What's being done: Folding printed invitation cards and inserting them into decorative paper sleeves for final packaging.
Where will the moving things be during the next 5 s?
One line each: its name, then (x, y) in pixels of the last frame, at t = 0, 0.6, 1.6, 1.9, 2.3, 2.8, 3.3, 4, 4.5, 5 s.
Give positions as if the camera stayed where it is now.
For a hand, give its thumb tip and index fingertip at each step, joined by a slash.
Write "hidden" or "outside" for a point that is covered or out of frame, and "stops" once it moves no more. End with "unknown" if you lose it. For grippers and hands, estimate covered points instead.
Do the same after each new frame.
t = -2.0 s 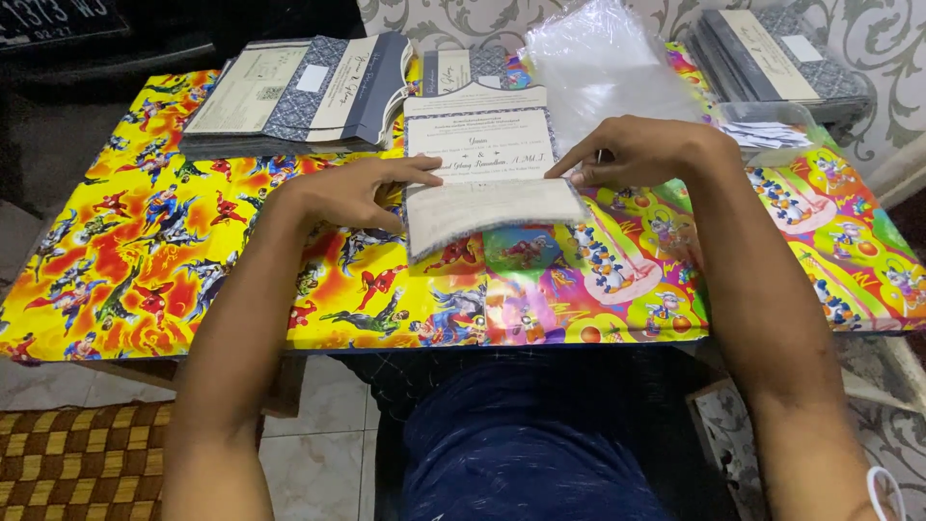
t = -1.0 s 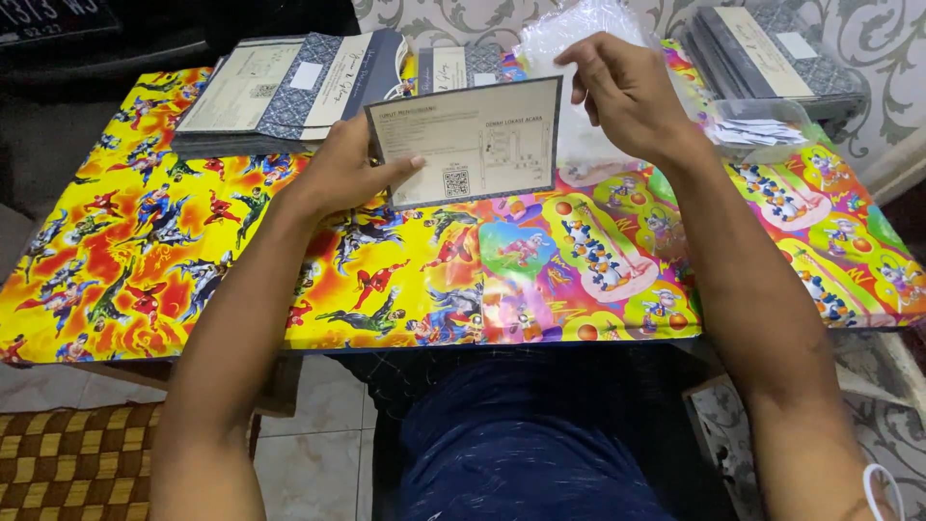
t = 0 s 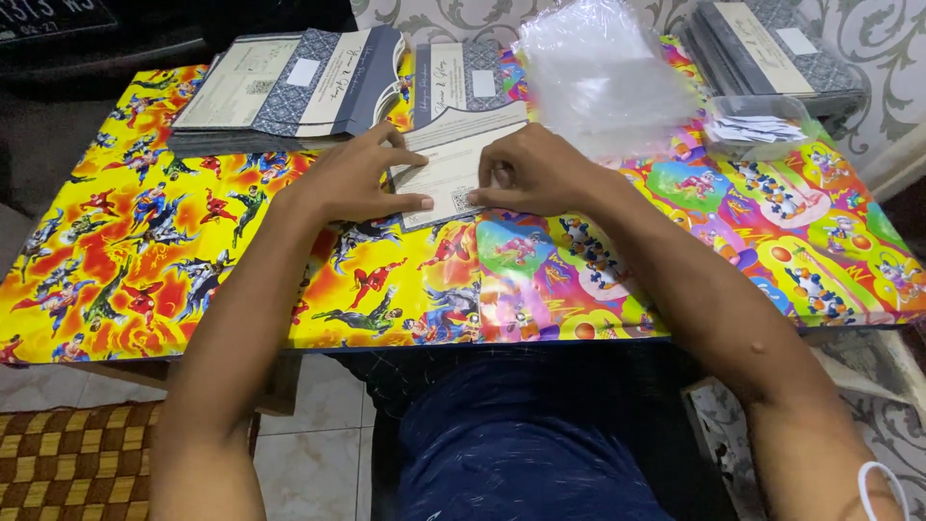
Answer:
right hand: (471, 198)/(483, 192) (407, 221)/(440, 212) (400, 225)/(439, 216) (400, 225)/(439, 216) (398, 226)/(438, 218) (397, 227)/(439, 218) (396, 225)/(440, 216) (394, 229)/(442, 217) (401, 226)/(444, 215) (446, 216)/(479, 206)

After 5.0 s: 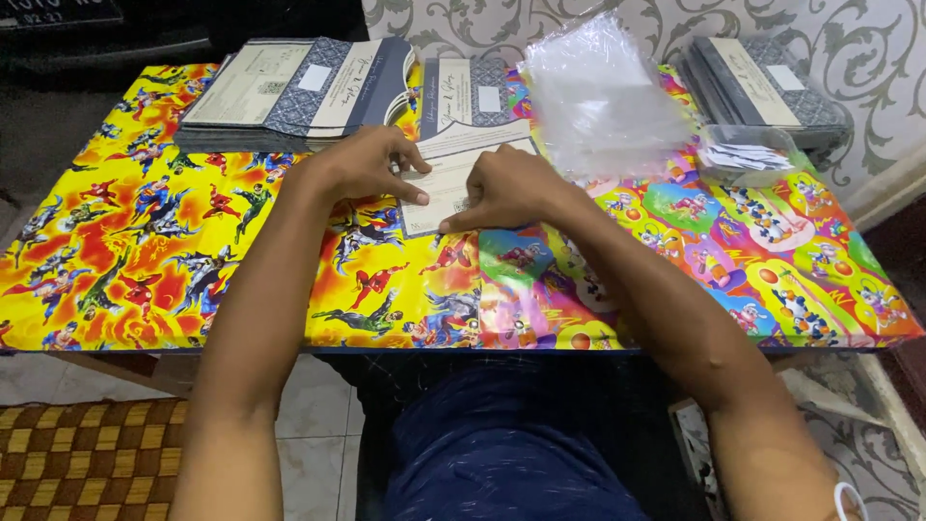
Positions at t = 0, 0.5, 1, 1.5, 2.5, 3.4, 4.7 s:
right hand: (450, 224)/(482, 216) (518, 204)/(541, 194) (562, 194)/(596, 172) (536, 186)/(579, 175) (411, 229)/(457, 219) (408, 235)/(453, 224) (472, 221)/(498, 209)

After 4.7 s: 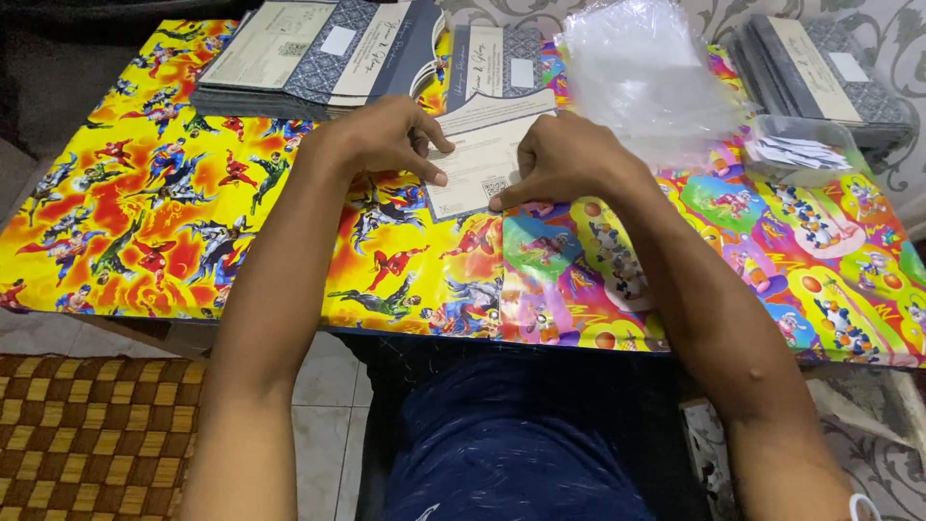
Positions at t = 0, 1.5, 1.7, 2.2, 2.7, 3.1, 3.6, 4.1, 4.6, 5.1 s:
right hand: (502, 206)/(530, 194) (560, 168)/(587, 163) (509, 177)/(541, 172) (433, 213)/(481, 204) (433, 215)/(477, 203) (440, 213)/(477, 204) (444, 213)/(476, 205) (446, 215)/(478, 207) (450, 214)/(481, 207) (479, 208)/(510, 201)

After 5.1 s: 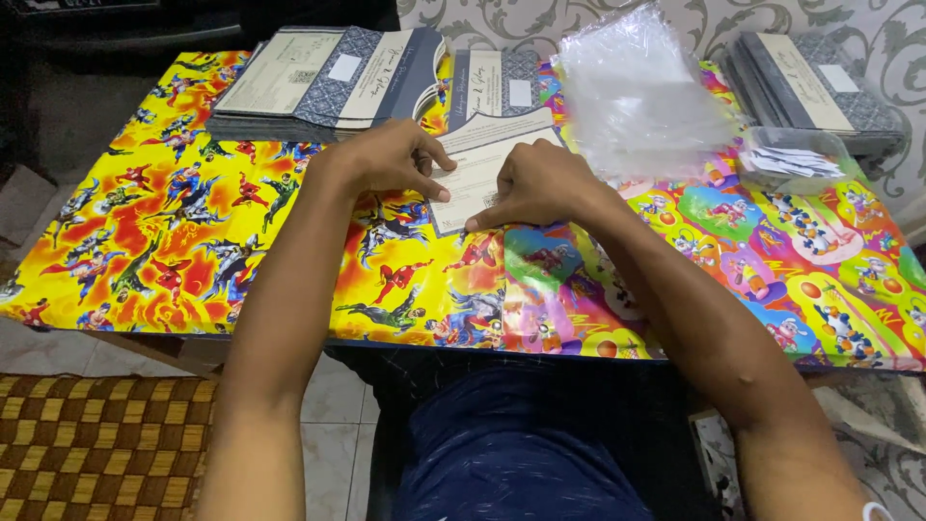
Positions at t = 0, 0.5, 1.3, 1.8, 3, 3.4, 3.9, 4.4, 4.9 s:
cream and navy invitation card: (502, 171) (502, 170) (503, 170) (505, 175) (497, 199) (498, 207) stops
left hand: (444, 201)/(451, 173) (445, 202)/(452, 172) (444, 201)/(453, 173) (438, 201)/(452, 172) (437, 193)/(445, 165) (423, 182)/(427, 179) (418, 181)/(422, 181) (411, 184)/(411, 181) (414, 182)/(410, 180)
right hand: (479, 221)/(509, 214) (501, 213)/(534, 201) (585, 188)/(610, 172) (600, 190)/(634, 172) (529, 163)/(519, 161) (532, 177)/(520, 169) (508, 172)/(515, 167) (418, 162)/(450, 149) (421, 160)/(450, 156)

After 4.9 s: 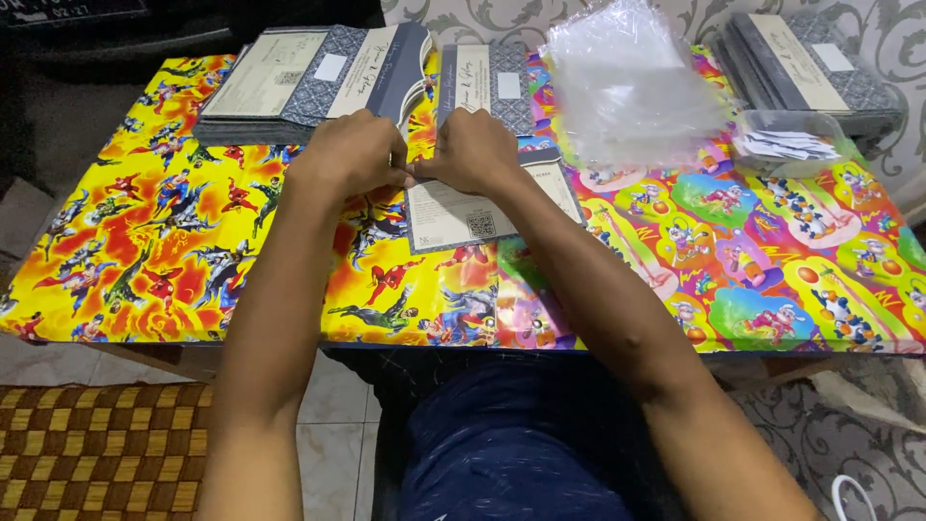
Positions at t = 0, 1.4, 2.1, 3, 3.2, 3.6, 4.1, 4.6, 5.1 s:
right hand: (410, 158)/(439, 153) (425, 163)/(463, 146) (476, 162)/(527, 130) (535, 137)/(577, 127) (513, 121)/(562, 122) (439, 159)/(475, 152) (421, 164)/(453, 152) (414, 163)/(445, 160) (417, 162)/(441, 162)

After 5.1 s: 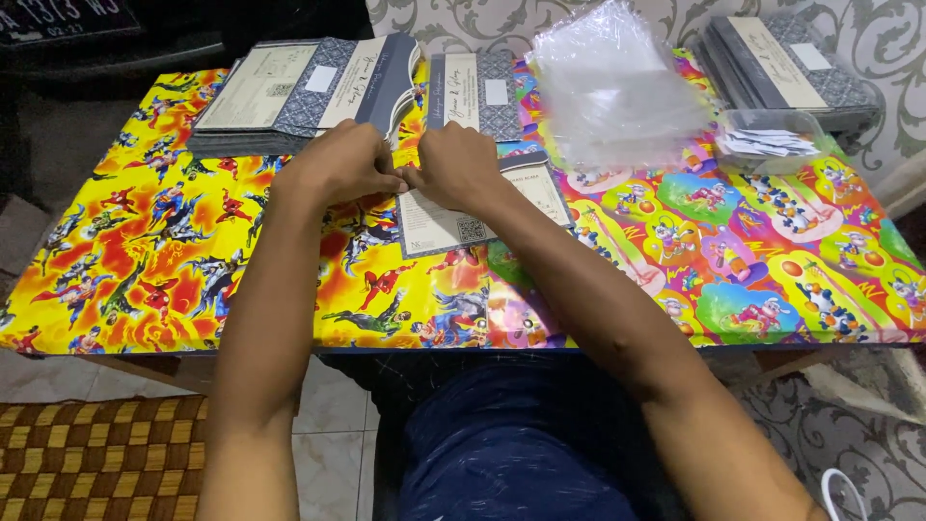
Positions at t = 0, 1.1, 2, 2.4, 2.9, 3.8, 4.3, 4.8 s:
right hand: (406, 169)/(430, 168) (419, 170)/(452, 163) (513, 154)/(559, 121) (522, 153)/(565, 121) (536, 150)/(574, 119) (421, 146)/(468, 155) (404, 169)/(432, 167) (410, 170)/(436, 167)

